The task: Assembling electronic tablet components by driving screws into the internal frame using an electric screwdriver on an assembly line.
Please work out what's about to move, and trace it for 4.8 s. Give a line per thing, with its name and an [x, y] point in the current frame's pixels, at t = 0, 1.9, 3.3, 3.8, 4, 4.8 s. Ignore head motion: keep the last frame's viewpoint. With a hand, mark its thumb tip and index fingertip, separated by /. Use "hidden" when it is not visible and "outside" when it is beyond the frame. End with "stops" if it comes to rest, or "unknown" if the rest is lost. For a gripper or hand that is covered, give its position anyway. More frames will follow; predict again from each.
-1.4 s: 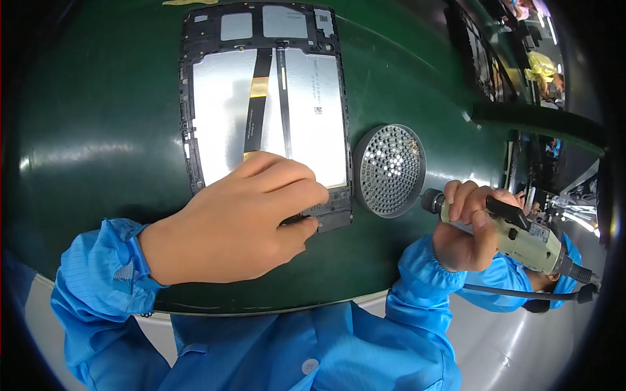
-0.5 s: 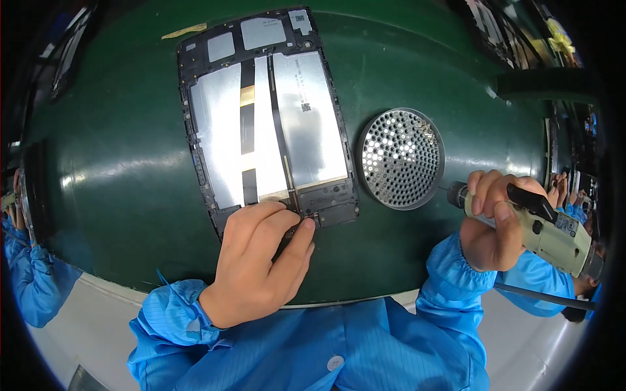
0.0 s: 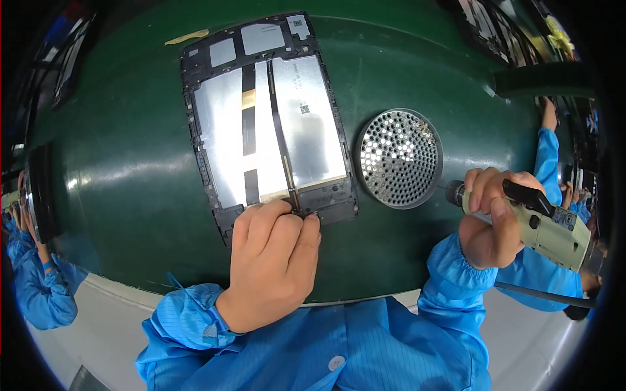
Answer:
pale green electric screwdriver: [533, 223] [536, 217] [514, 211] [523, 202] [528, 196] [541, 199]
open tablet assembly: [268, 127] [267, 126] outside stops
open tablet assembly: hidden [464, 15] outside outside [281, 78] [268, 132]
small black speaker module: hidden hidden hidden outside [317, 133] [317, 215]
left hand: [309, 239]/[313, 221] [298, 245]/[304, 225] [413, 18]/[427, 1] outside [229, 156]/[232, 129] [303, 233]/[309, 214]
right hand: [499, 206]/[521, 169] [503, 197]/[522, 165] [472, 180]/[493, 167] [485, 174]/[504, 160] [491, 167]/[506, 153] [500, 173]/[513, 149]

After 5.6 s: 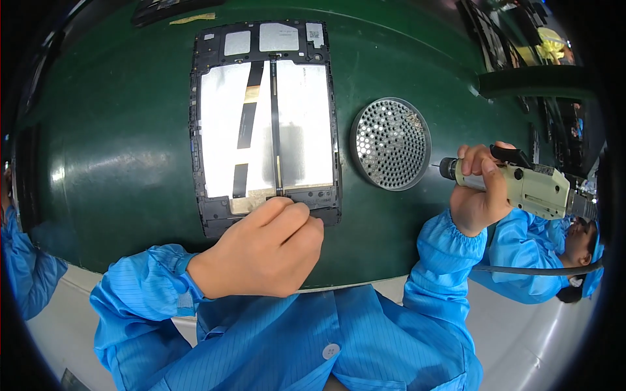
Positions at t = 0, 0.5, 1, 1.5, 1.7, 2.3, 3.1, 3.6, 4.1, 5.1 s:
pale green electric screwdriver: [523, 186] [525, 185] [523, 162] [498, 194] [496, 187] [495, 188] [476, 215] [470, 219] [485, 218] [493, 190]
left hand: [303, 243]/[316, 227] [304, 239]/[310, 225] [291, 227]/[315, 217] [313, 221]/[334, 202] [319, 219]/[335, 201] [331, 214]/[342, 199] unknown
right hand: [489, 165]/[499, 141] [491, 163]/[499, 137] [518, 168]/[504, 109] [463, 205]/[483, 146] [459, 202]/[472, 144] [452, 202]/[464, 141] [439, 253]/[456, 173] [429, 254]/[444, 178] [439, 242]/[469, 179] [443, 203]/[463, 144]

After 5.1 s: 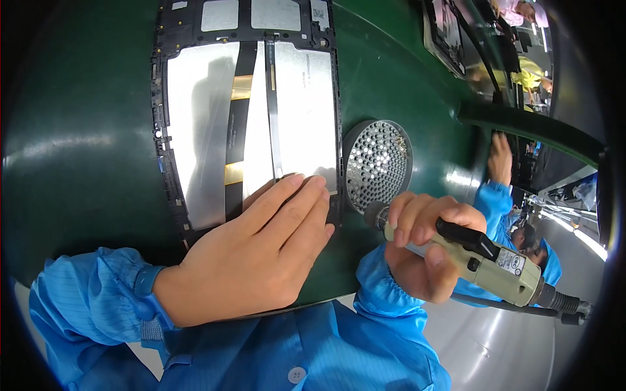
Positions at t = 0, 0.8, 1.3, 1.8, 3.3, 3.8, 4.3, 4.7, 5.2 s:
pale green electric screwdriver: [479, 257] [440, 326] [428, 345] [503, 253] [490, 241] [489, 240] [490, 240] [487, 233] [482, 227]
open tablet assembly: [249, 119] [249, 119] [249, 119] [249, 119] [249, 119] [248, 124] [225, 46] outside outside
open tablet assembly: [445, 34] [445, 34] [445, 34] [445, 34] [445, 34] [445, 34] [445, 34] [445, 34] outside
small black speaker module: hidden hidden hidden [314, 214] [314, 214] [314, 215] [275, 129] hidden hidden
left hand: [305, 242]/[317, 225] [289, 251]/[297, 235] [285, 256]/[292, 240] [281, 252]/[291, 240] [285, 252]/[292, 240] [279, 252]/[291, 236] [194, 179]/[204, 138] outside outside
right hand: [434, 258]/[463, 208] [390, 338]/[432, 292] [367, 349]/[406, 313] [479, 250]/[502, 205] [470, 233]/[487, 197] [470, 231]/[486, 197] [465, 222]/[483, 201] [459, 214]/[478, 196] [452, 208]/[472, 193]

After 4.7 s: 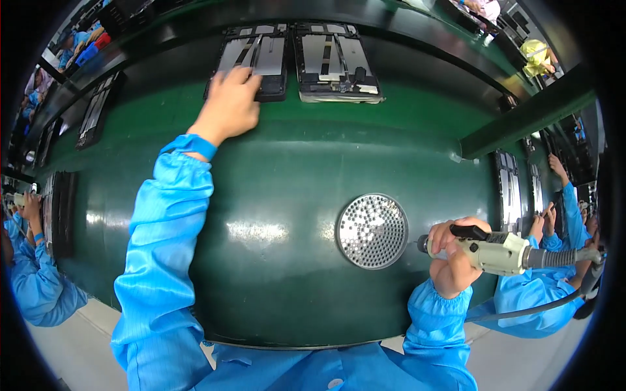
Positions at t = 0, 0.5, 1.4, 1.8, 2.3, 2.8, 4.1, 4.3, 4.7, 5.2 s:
pale green electric screwdriver: [486, 251] [485, 249] [488, 234] [492, 236] [482, 248] [482, 247] [481, 249] [482, 249] [445, 277] [417, 267]
open tablet assembly: [250, 62] [235, 72] [235, 72] [235, 72] hidden hidden hidden hidden hidden hidden
open tablet assembly: [335, 63] [328, 57] [277, 209] stops
small black speaker module: [360, 75] [352, 68] [306, 253] [315, 262] [312, 264] [314, 264] [312, 265] [312, 265] [312, 265] hidden
left hand: [252, 101]/[256, 77] [316, 90]/[327, 70] [276, 287]/[276, 258] [313, 291]/[314, 280] [310, 293]/[313, 284] [315, 295]/[308, 290] [321, 289]/[313, 287] [317, 289]/[312, 288] [299, 290]/[312, 279] [304, 290]/[323, 277]
right hand: [448, 244]/[465, 221] [447, 242]/[463, 221] [455, 229]/[461, 205] [460, 233]/[465, 204] [459, 246]/[467, 211] [460, 249]/[466, 213] [458, 250]/[465, 215] [460, 252]/[467, 215] [415, 286]/[433, 241] [390, 276]/[406, 238]

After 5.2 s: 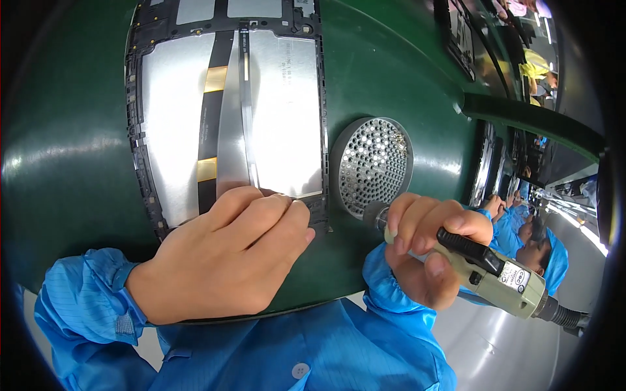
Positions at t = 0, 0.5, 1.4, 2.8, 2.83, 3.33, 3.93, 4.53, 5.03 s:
pale green electric screwdriver: [479, 269] [488, 296] [452, 322] [490, 300] [491, 309] [423, 353] [462, 343] [499, 242] [498, 247]
left hand: [270, 249]/[300, 232] [283, 249]/[305, 231] [285, 252]/[302, 232] [269, 257]/[283, 240] [269, 256]/[283, 241] [269, 258]/[276, 243] [280, 253]/[284, 235] [266, 262]/[273, 249] [251, 250]/[269, 242]
right hand: [434, 267]/[464, 220] [460, 307]/[501, 264] [393, 323]/[427, 285] [464, 306]/[507, 258] [456, 315]/[503, 269] [359, 360]/[404, 321] [405, 344]/[447, 306] [477, 233]/[498, 195] [474, 236]/[494, 199]

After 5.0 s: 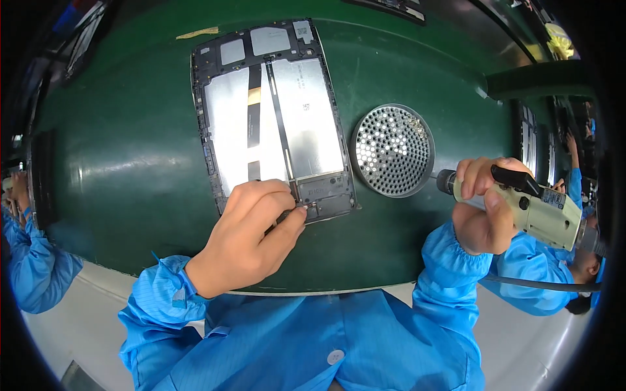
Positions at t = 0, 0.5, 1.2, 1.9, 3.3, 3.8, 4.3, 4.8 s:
pale green electric screwdriver: [523, 207] [523, 208] [523, 208] [523, 207] [480, 172] [480, 174] [527, 178] [526, 185]
open tablet assembly: [272, 125] [274, 125] [274, 125] [273, 126] [169, 3] stops
open tablet assembly: [389, 8] [389, 8] [389, 8] [389, 8] outside outside [263, 130] [269, 132]
small black speaker module: hidden hidden hidden hidden outside [276, 19] [298, 180] [313, 200]
left hand: [291, 227]/[302, 215] [293, 237]/[305, 217] [301, 237]/[311, 214] [297, 235]/[305, 211] [278, 8]/outside [199, 57]/[224, 14] [255, 235]/[259, 191] [305, 222]/[319, 206]
right hand: [494, 198]/[508, 156] [493, 196]/[508, 156] [493, 199]/[508, 157] [494, 196]/[509, 158] [453, 158]/[467, 146] [450, 164]/[470, 151] [488, 163]/[496, 135] [489, 171]/[496, 140]

